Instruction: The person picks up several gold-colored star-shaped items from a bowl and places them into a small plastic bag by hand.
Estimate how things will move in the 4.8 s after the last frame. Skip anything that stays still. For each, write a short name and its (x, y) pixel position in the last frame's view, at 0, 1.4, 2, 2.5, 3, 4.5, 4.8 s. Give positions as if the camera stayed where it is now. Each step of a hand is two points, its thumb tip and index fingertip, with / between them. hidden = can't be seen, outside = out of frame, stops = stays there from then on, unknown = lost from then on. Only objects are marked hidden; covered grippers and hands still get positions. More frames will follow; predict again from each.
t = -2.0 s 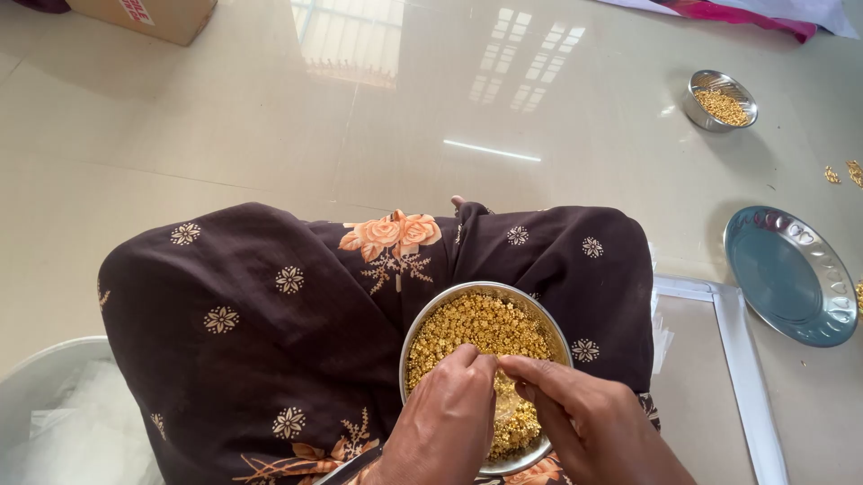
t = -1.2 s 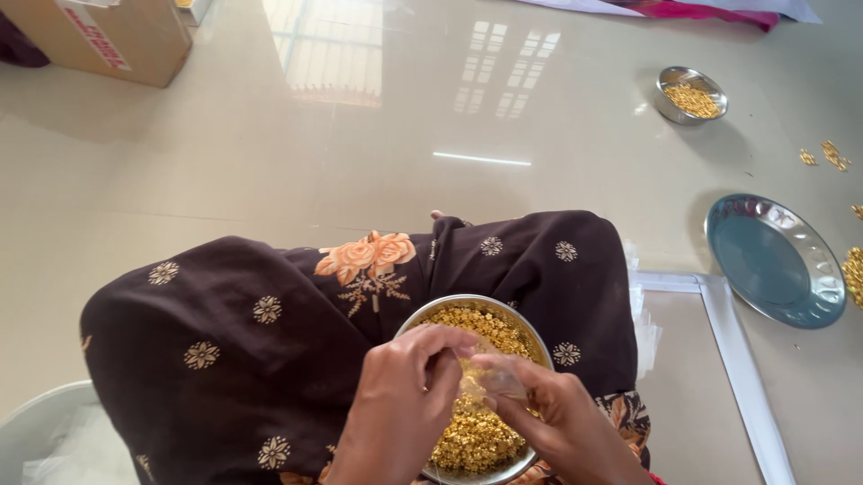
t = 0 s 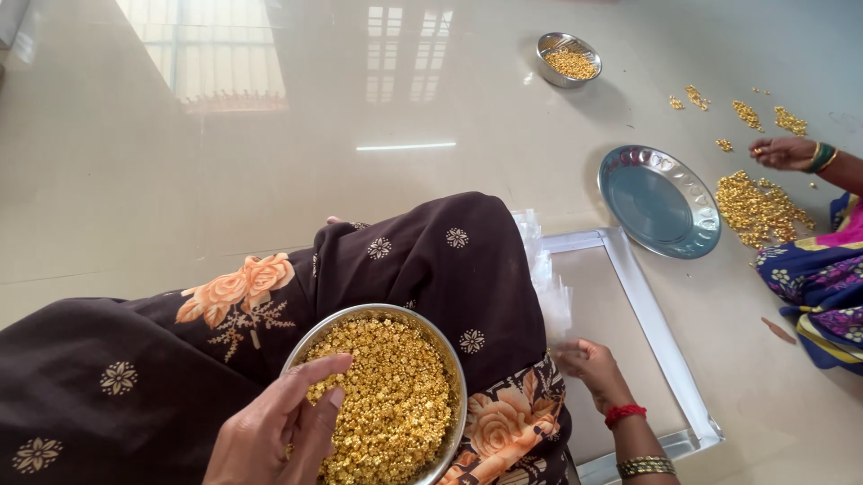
stack of clear plastic bags: hidden outside outside (106, 450) (76, 474) stops
small clear plastic bag: hidden hidden hidden hidden (157, 482) (288, 425) (277, 429)
left hand: (335, 397)/(340, 361) outside outside (206, 455)/(215, 411) (139, 443)/(180, 419) (295, 444)/(269, 455) (296, 446)/(270, 461)

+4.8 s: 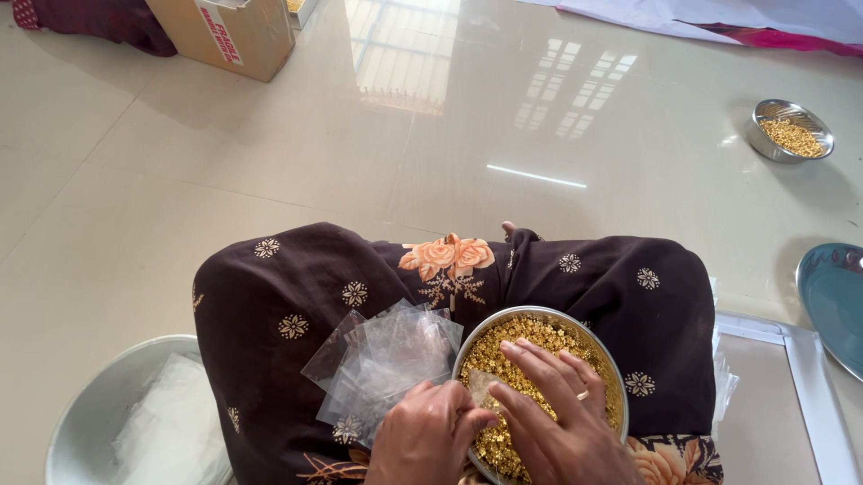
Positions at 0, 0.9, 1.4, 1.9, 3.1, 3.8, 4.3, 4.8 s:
small clear plastic bag: (481, 391) (486, 420) (489, 421) (499, 420) (508, 423) stops
left hand: (492, 412)/(462, 414) (468, 409)/(475, 402) (469, 413)/(482, 390) (482, 415)/(493, 394) (489, 418)/(503, 397) stops
right hand: (503, 420)/(495, 392) (525, 425)/(518, 390) (536, 421)/(522, 395) (568, 399)/(543, 379) (560, 406)/(537, 388) (573, 407)/(539, 387) stops

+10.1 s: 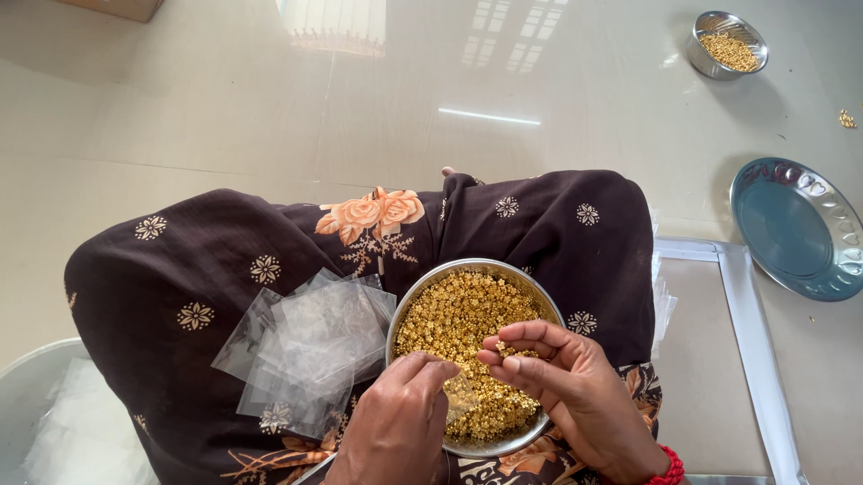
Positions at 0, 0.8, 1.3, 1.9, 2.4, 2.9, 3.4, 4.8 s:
small clear plastic bag: (461, 395) (462, 394) (462, 394) (460, 392) (460, 393) (481, 409) (490, 406) (657, 346)
handful of gold star-shaped pieces: (510, 352) (511, 357) (517, 364) (520, 361) (521, 359) (506, 393) hidden hidden
left hand: (441, 392)/(451, 370) (440, 391)/(452, 369) (440, 392)/(452, 369) (439, 388)/(452, 366) (439, 388)/(452, 365) (466, 396)/(472, 378) (474, 396)/(481, 366) (456, 377)/(453, 358)
right hand: (515, 359)/(502, 335) (522, 351)/(508, 339) (529, 347)/(503, 331) (535, 343)/(509, 316) (538, 346)/(509, 319) (507, 396)/(478, 388) (505, 396)/(497, 374) (661, 363)/(661, 356)

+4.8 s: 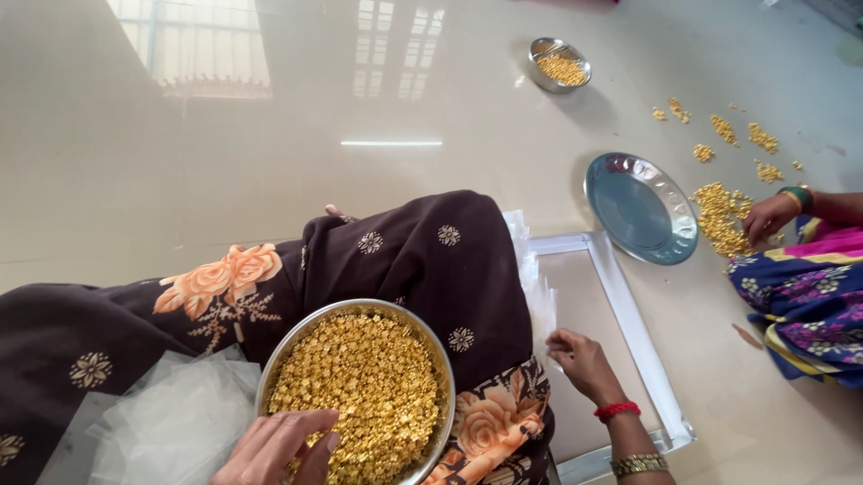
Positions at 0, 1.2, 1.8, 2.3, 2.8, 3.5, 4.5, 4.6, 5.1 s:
small clear plastic bag: hidden (228, 417) (275, 455) (311, 406) (320, 402) (295, 423) (294, 432) (284, 447) (282, 460)
left hand: (334, 435)/(329, 415) (220, 414)/(234, 403) (251, 432)/(246, 436) (287, 468)/(260, 383) (279, 447)/(279, 404) (245, 437)/(251, 411) (268, 446)/(279, 442) (254, 457)/(266, 459) (233, 465)/(238, 442)
right hand: (552, 352)/(552, 345) (375, 411)/(361, 394) (318, 453)/(310, 405) (350, 384)/(349, 362) (355, 381)/(349, 363) (343, 406)/(335, 383) (319, 444)/(317, 427) (330, 436)/(333, 394) (355, 427)/(342, 408)

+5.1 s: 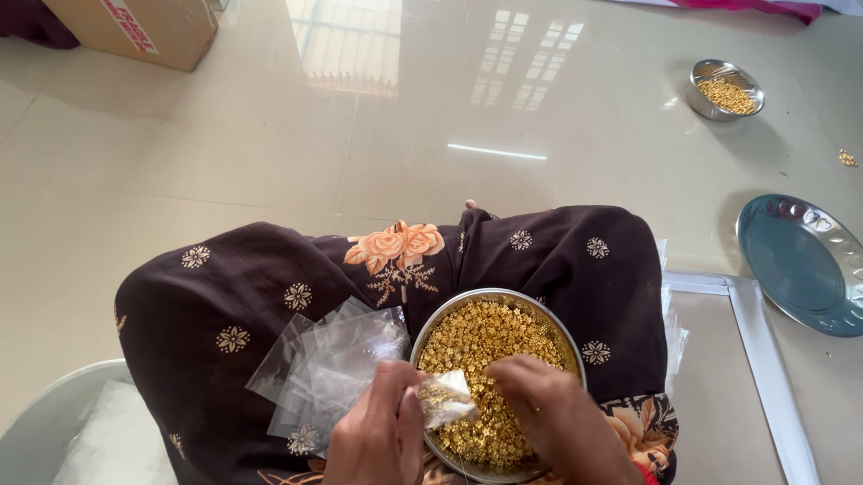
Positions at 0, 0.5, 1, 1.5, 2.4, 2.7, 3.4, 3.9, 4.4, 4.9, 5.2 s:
small clear plastic bag: (445, 397) (467, 416) (472, 424) (470, 420) (470, 421) (470, 420) (470, 417) (470, 417) (470, 416) (472, 416) (484, 411)
handful of gold star-shaped pieces: hidden (511, 378) (521, 383) (518, 383) (520, 381) (520, 381) (523, 378) (524, 375) (532, 381) (530, 382) (559, 376)
left hand: (408, 388)/(412, 372) (427, 416)/(450, 391) (439, 423)/(458, 401) (441, 422)/(459, 395) (440, 423)/(456, 398) (441, 420)/(456, 397) (444, 421)/(458, 394) (445, 420)/(459, 393) (443, 421)/(458, 395) (449, 422)/(463, 396) (459, 415)/(475, 394)
right hand: (499, 392)/(488, 373) (529, 371)/(506, 358) (533, 371)/(502, 360) (524, 371)/(498, 359) (532, 377)/(500, 357) (537, 380)/(497, 355) (538, 376)/(498, 351) (537, 368)/(513, 353) (537, 365)/(514, 356) (530, 372)/(517, 344) (532, 371)/(529, 336)

